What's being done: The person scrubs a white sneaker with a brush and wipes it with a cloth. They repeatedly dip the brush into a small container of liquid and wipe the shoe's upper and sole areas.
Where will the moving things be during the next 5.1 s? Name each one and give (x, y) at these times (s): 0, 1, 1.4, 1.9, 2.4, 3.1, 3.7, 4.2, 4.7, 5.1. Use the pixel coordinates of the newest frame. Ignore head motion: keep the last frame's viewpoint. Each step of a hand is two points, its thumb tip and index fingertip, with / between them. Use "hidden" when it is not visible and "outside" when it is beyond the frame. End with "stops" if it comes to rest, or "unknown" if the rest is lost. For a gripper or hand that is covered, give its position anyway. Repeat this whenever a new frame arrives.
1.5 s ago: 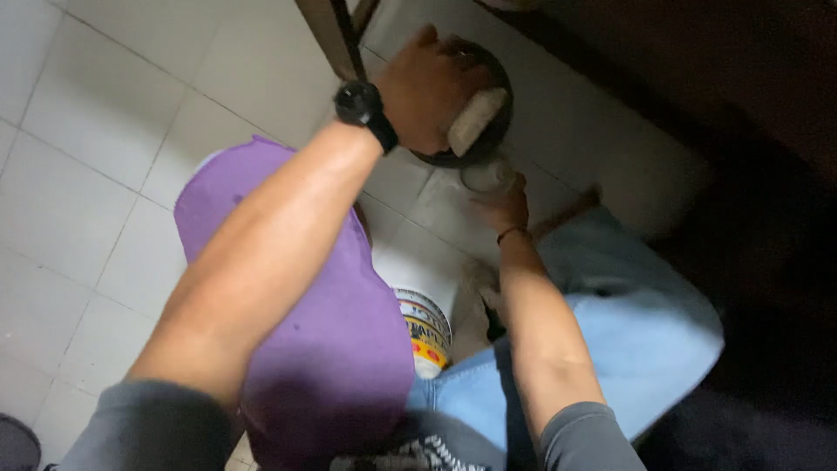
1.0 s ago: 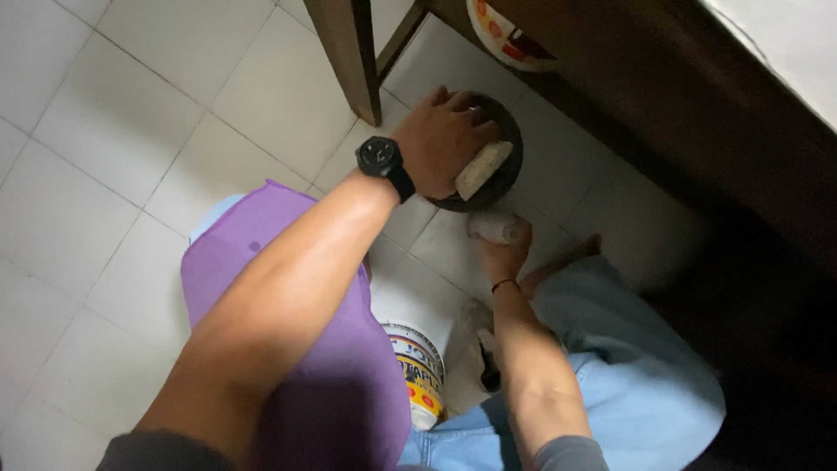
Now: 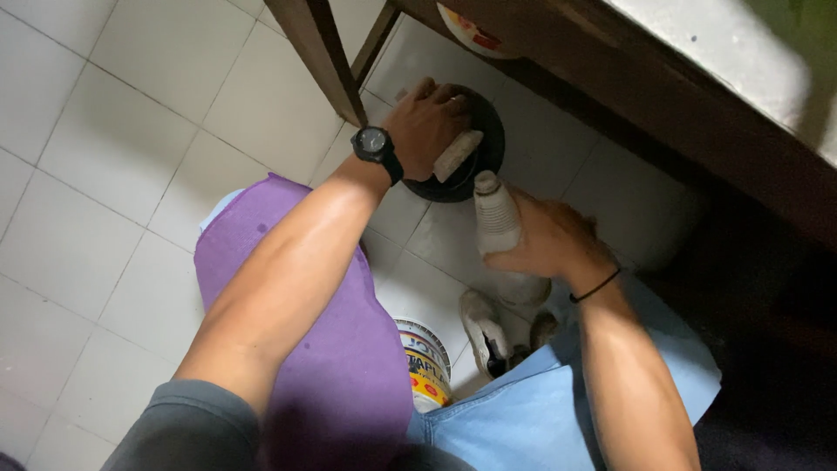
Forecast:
white sneaker: (456, 154) (459, 151) (452, 146) (453, 142) (456, 138) (450, 135) (450, 142) (454, 148) (495, 151) (571, 206)
ribbed plastic bottle: (505, 239) (509, 236) (513, 235) (513, 227) (505, 233) (507, 235) (486, 226) (463, 222) (476, 230) (476, 230)
left hand: (440, 148)/(466, 130) (452, 150)/(464, 119) (440, 153)/(462, 125) (438, 141)/(462, 113) (437, 150)/(474, 107) (421, 149)/(468, 101) (418, 165)/(474, 109) (435, 176)/(469, 110) (492, 191)/(502, 113) (547, 255)/(572, 168)
right hand: (492, 263)/(499, 208) (492, 252)/(499, 204) (495, 250)/(499, 201) (494, 246)/(507, 198) (489, 249)/(493, 196) (485, 247)/(499, 199) (465, 238)/(492, 190) (445, 221)/(483, 212) (532, 275)/(522, 265) outside

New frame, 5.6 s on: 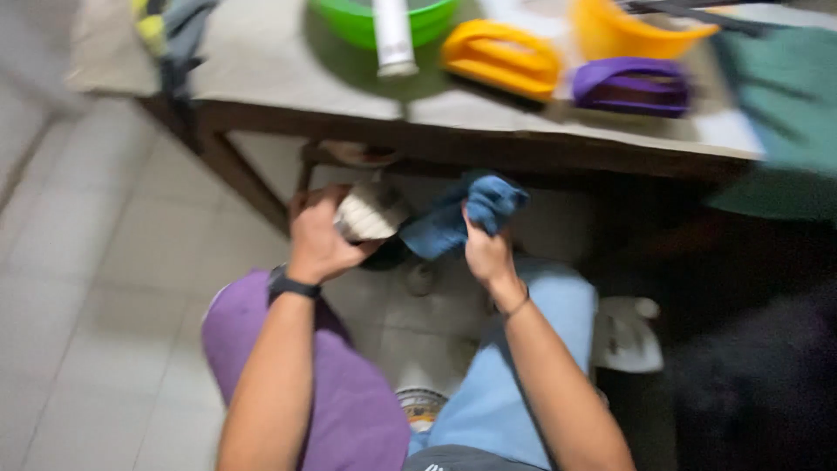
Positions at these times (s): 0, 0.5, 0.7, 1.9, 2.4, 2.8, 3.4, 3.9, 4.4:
white sneaker: (369, 213) (335, 235) (358, 236) (376, 243) (369, 249) (369, 252) (365, 249) (381, 240) (359, 246)
blue cloth: (468, 213) (348, 226) (389, 210) (414, 201) (395, 207) (400, 205) (414, 192) (457, 183) (372, 245)
left hand: (382, 244)/(353, 196) (352, 245)/(336, 204) (365, 261)/(342, 231) (383, 276)/(363, 228) (383, 277)/(361, 235) (383, 267)/(360, 233) (360, 261)/(334, 239) (325, 244)/(324, 212) (329, 266)/(309, 250)
right hand: (470, 213)/(466, 215) (356, 212)/(336, 199) (358, 224)/(341, 202) (407, 203)/(417, 179) (395, 204)/(407, 198) (400, 239)/(392, 230) (407, 163)/(414, 160) (479, 154)/(459, 175) (349, 308)/(336, 265)

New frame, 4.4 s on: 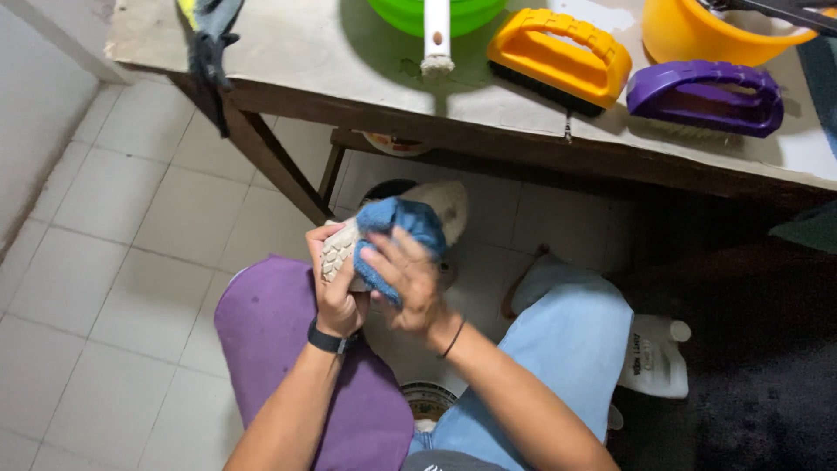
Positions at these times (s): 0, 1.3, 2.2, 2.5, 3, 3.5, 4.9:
white sneaker: (386, 235) (395, 281) (421, 268) (427, 267) (367, 293) (354, 309) (363, 317)
blue cloth: (399, 235) outside outside outside hidden hidden hidden
black toothbrush: hidden (826, 12) outside outside (483, 253) (420, 292) (466, 251)
left hand: (353, 252)/(335, 234) (339, 328)/(327, 301) (372, 315)/(355, 288) (376, 314)/(358, 290) (328, 322)/(306, 318) (338, 335)/(313, 319) (334, 342)/(310, 336)
right hand: (369, 299)/(360, 253) outside outside outside (502, 258)/(508, 249) (428, 270)/(440, 285) (462, 244)/(475, 250)

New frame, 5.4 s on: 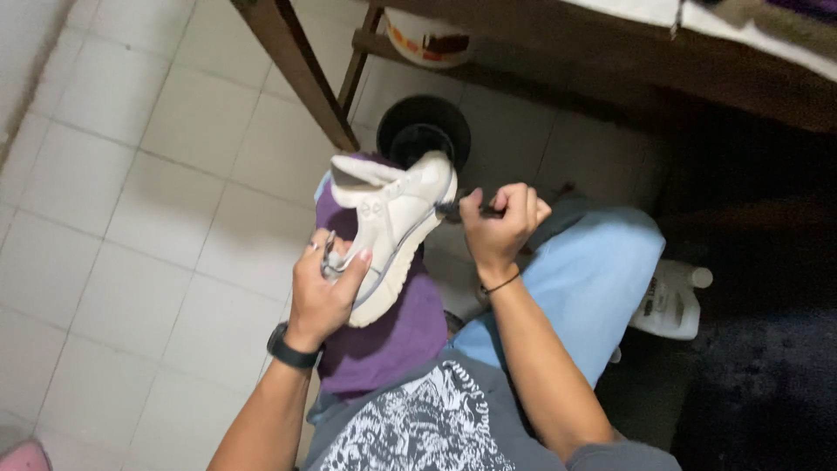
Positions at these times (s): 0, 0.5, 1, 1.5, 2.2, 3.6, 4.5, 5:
black toothbrush: (468, 209) (446, 240) (444, 244) (434, 260) (380, 331) (445, 245) (422, 257) (446, 228)
left hand: (366, 256)/(344, 267) (368, 258)/(353, 274) (373, 256)/(358, 274) (371, 261)/(355, 281) (374, 264)/(354, 280) (357, 254)/(351, 257) (366, 254)/(350, 252) (366, 261)/(345, 277)
right hand: (479, 194)/(500, 215) (457, 225)/(477, 244) (453, 228)/(476, 243) (446, 245)/(467, 264) (388, 310)/(411, 331) (445, 233)/(459, 252) (440, 236)/(454, 261) (464, 208)/(474, 236)

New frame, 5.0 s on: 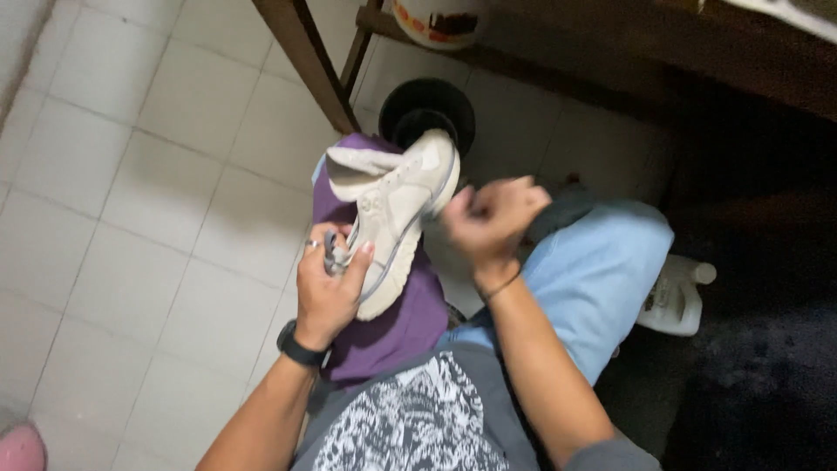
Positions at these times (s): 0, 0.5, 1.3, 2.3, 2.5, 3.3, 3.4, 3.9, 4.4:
black toothbrush: (451, 213) (466, 192) (501, 162) (423, 257) (422, 263) (415, 293) (398, 301) (391, 312) (403, 307)
right hand: (469, 193)/(479, 222) (474, 164)/(492, 180) (498, 152)/(514, 155) (412, 248)/(429, 254) (408, 251)/(428, 263) (417, 273)/(432, 283) (411, 282)/(422, 299) (408, 294)/(415, 311) (418, 287)/(430, 302)

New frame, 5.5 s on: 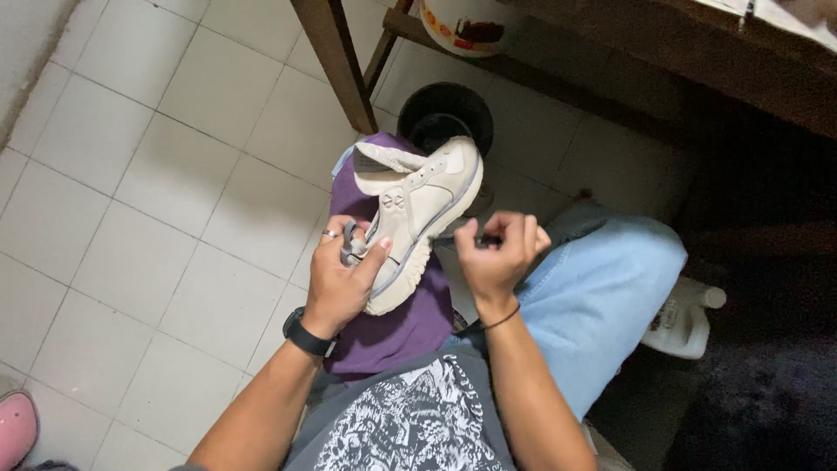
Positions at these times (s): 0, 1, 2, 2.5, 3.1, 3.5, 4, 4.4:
white sneaker: (416, 217) (462, 211) (383, 199) (393, 214) (396, 229) (420, 220) (573, 251) (641, 309)
blue cloth: hidden outside (376, 254) (410, 241) (442, 162) (487, 152) (578, 354) (607, 382)
black toothbrush: (464, 241) outside outside outside outside outside hidden hidden
left hand: (389, 244)/(365, 262) (414, 236)/(402, 257) (360, 233)/(343, 254) (372, 243)/(353, 261) (375, 253)/(348, 277) (392, 242)/(368, 261) (564, 250)/(523, 273) (631, 328)/(648, 283)
right hand: (475, 224)/(488, 237) outside (374, 254)/(392, 248) (413, 224)/(424, 220) (460, 145)/(465, 154) (493, 166)/(495, 174) (487, 364)/(617, 339) (644, 316)/(666, 272)

